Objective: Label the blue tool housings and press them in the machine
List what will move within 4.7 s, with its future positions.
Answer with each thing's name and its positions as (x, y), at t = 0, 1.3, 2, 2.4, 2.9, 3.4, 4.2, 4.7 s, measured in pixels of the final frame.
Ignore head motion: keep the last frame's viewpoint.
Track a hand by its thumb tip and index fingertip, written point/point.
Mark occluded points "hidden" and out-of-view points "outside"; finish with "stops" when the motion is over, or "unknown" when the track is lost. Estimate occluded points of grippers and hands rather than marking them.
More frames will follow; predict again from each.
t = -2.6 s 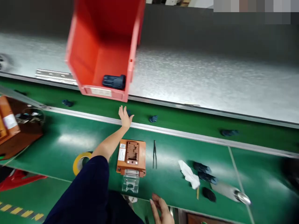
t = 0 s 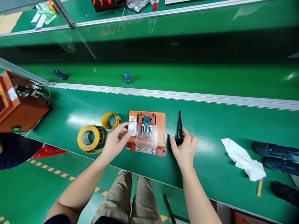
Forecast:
black tweezers: (180, 128) (123, 116) (165, 114) (171, 117) (170, 117) (170, 117) (180, 127) (180, 127)
clear hinged jig lid: (147, 137) (147, 137) (147, 137) (147, 137) (147, 137) (147, 137) (148, 170) (147, 160)
left hand: (130, 131)/(130, 124) (108, 131)/(106, 133) (127, 123)/(122, 115) (137, 142)/(137, 134) (146, 154)/(148, 144) (144, 149)/(150, 136) (142, 172)/(148, 177) (140, 152)/(141, 143)
right hand: (172, 135)/(182, 128) (114, 122)/(117, 119) (151, 121)/(153, 119) (158, 123)/(159, 121) (157, 124)/(159, 122) (157, 124)/(158, 122) (179, 132)/(182, 125) (153, 136)/(146, 131)

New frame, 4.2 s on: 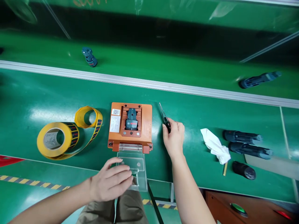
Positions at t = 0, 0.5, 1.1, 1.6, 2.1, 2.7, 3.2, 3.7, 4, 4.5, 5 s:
blue tool housing: (132, 119) (132, 119) (132, 119) (142, 116) hidden hidden hidden hidden hidden hidden outside
clear hinged jig lid: (132, 170) (133, 163) stops
left hand: (126, 175)/(132, 180) (123, 151)/(125, 141) (123, 150)/(125, 141) (124, 138)/(125, 124) unknown
right hand: (164, 125)/(167, 118) (138, 131)/(130, 126) (141, 116)/(136, 112) (136, 126)/(146, 114) unknown

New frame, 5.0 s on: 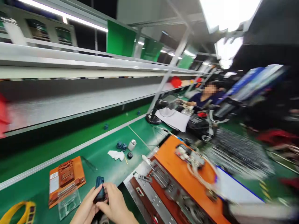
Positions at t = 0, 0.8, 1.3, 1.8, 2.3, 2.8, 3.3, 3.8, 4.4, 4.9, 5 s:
blue tool housing: (100, 189) (119, 218) outside outside outside outside outside outside outside outside outside
left hand: (103, 185)/(103, 185) outside/(121, 217) outside outside outside outside outside outside outside outside outside
right hand: (99, 206)/(100, 189) (119, 218)/(124, 213) outside outside outside outside outside outside outside outside outside

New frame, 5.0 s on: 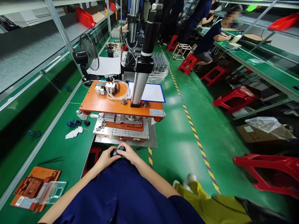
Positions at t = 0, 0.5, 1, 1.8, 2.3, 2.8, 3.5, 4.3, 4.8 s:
blue tool housing: (118, 151) (119, 151) (119, 151) (120, 152) (117, 144) (119, 130) (133, 125) hidden hidden
blue tool housing: hidden hidden hidden hidden (134, 122) (134, 122) (153, 137) (97, 152) (53, 164)
left hand: (119, 156)/(118, 150) (120, 156)/(119, 149) (120, 156)/(119, 149) (121, 157)/(120, 150) (119, 149)/(117, 143) (120, 133)/(118, 127) (135, 126)/(133, 122) (100, 139)/(100, 139) (52, 168)/(46, 165)
right hand: (118, 151)/(119, 149) (118, 151)/(119, 148) (118, 151)/(119, 148) (119, 151)/(120, 149) (133, 130)/(132, 126) (135, 123)/(135, 120) (154, 139)/(155, 139) unknown

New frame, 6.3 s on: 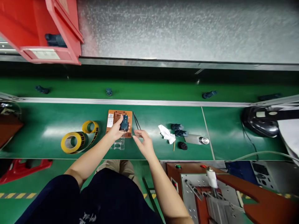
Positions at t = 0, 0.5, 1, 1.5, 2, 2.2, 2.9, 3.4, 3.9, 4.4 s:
black tweezers: (137, 122) (137, 122) (137, 122) (137, 121) (142, 123) (133, 123) (101, 121) (124, 114) (133, 112) (132, 113)
clear hinged jig lid: (119, 144) (119, 145) (119, 146) (120, 127) stops
left hand: (122, 114)/(131, 118) (112, 140)/(118, 143) (111, 149)/(113, 144) (114, 126)/(115, 122) (97, 122)/(98, 118) (96, 123)/(96, 119) (92, 133)/(90, 135) (104, 124)/(100, 123) (112, 130)/(112, 126) (119, 137)/(121, 130)
right hand: (135, 136)/(134, 131) (119, 132)/(120, 117) (122, 124)/(123, 113) (138, 125)/(140, 125) (140, 126)/(140, 123) (130, 124)/(130, 124) (96, 124)/(98, 123) (117, 118)/(118, 117) (126, 116)/(127, 116) (126, 116)/(127, 116)

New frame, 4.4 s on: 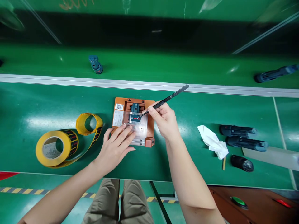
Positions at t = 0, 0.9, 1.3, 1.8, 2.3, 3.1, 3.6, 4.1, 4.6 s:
black tweezers: (163, 101) (197, 108) (172, 118) (178, 126) stops
clear hinged jig lid: (136, 129) (136, 129) (138, 157) (131, 156) stops
left hand: (132, 146)/(135, 134) (140, 140)/(137, 115) (131, 160)/(137, 167) (127, 154)/(131, 149) (129, 150)/(134, 146) (126, 151)/(132, 146) (118, 169)/(125, 157) unknown
right hand: (149, 108)/(149, 108) (175, 105)/(174, 105) (170, 125)/(170, 121) (145, 116)/(144, 119) (142, 115)/(144, 115) (136, 125)/(133, 117) (131, 122)/(138, 115) unknown

